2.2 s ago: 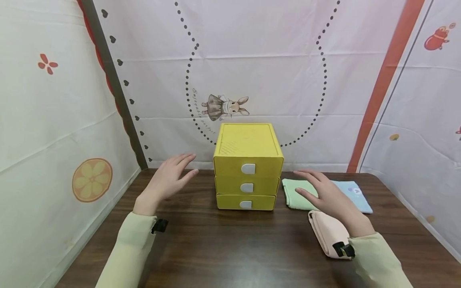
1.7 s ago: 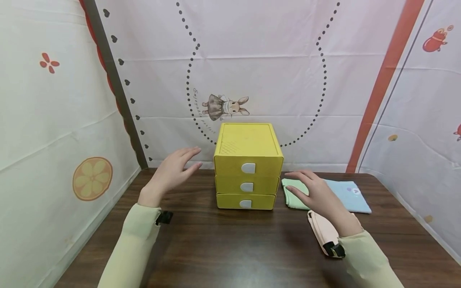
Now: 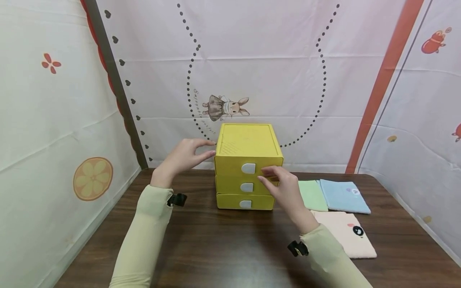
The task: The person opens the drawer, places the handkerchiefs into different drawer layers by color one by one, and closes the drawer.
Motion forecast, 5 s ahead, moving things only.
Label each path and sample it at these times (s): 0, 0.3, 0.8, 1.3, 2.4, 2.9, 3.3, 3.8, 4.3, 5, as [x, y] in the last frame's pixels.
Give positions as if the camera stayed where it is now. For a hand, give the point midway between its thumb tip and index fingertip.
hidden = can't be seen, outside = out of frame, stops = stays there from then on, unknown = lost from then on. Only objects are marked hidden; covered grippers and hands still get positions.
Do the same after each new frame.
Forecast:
yellow plastic drawer with white handle: [249, 166] [249, 166] [248, 167] [249, 167] [249, 169] [249, 170] [249, 171] [250, 172] [250, 175] [251, 179]
right hand: [257, 175] [253, 176] [251, 176] [250, 175] [251, 177] [251, 180] [251, 182] [251, 185] [252, 190] [253, 197]

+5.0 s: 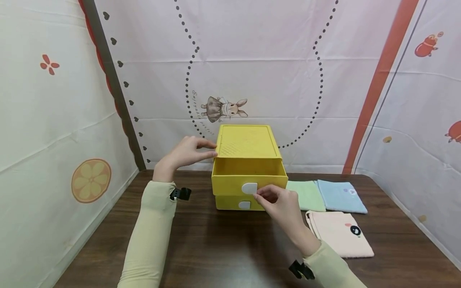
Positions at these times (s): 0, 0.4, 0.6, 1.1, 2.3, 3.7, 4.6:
yellow plastic drawer with white handle: [250, 179] [250, 180] [250, 182] [250, 184] [251, 189] stops
right hand: [252, 197] [253, 200] [253, 202] [254, 205] [254, 214] [255, 219] [264, 221]

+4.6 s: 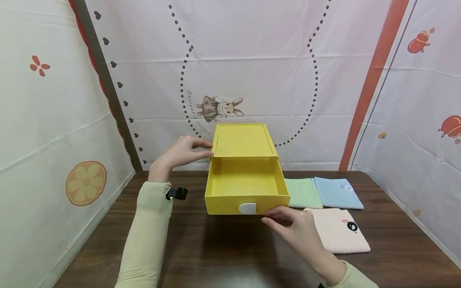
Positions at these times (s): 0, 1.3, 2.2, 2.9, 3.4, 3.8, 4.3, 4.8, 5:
right hand: [261, 220] [307, 215] [332, 222] [342, 228] [342, 228] [341, 227] [340, 226] [338, 222] [337, 219]

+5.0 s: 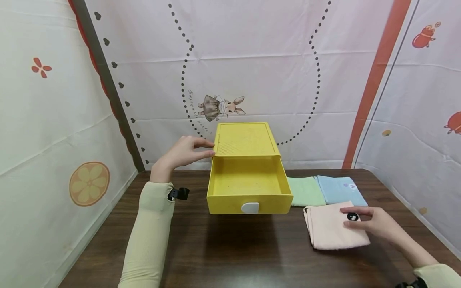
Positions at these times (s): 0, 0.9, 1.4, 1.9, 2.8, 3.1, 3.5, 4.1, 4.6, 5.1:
folded pink handkerchief: [336, 226] [339, 217] [344, 207] [343, 196] [335, 173] [333, 165] [330, 159] [311, 158] [298, 159] [287, 163]
right hand: [341, 218] [343, 206] [349, 196] [349, 185] [342, 161] [341, 153] [338, 147] [319, 145] [303, 146] [291, 149]

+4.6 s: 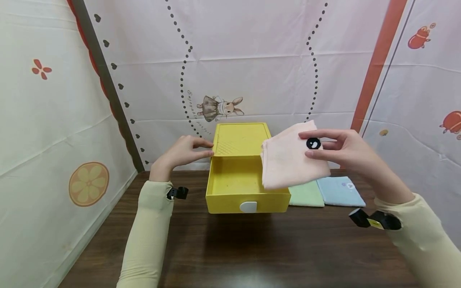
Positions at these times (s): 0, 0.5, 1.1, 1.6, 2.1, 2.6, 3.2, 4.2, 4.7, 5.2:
folded pink handkerchief: [294, 158] [283, 161] [273, 165] [263, 168] [259, 171] [260, 172] [262, 175] [250, 181] stops
right hand: [300, 145] [288, 148] [277, 154] [268, 158] [262, 164] [265, 167] [267, 171] [257, 178] stops

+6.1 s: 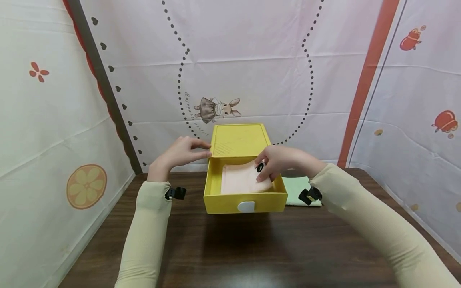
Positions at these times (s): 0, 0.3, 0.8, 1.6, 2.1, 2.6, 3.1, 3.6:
right hand: [254, 176] [253, 176] [252, 177] [254, 176] [255, 167] [255, 165] [257, 174] [261, 185]

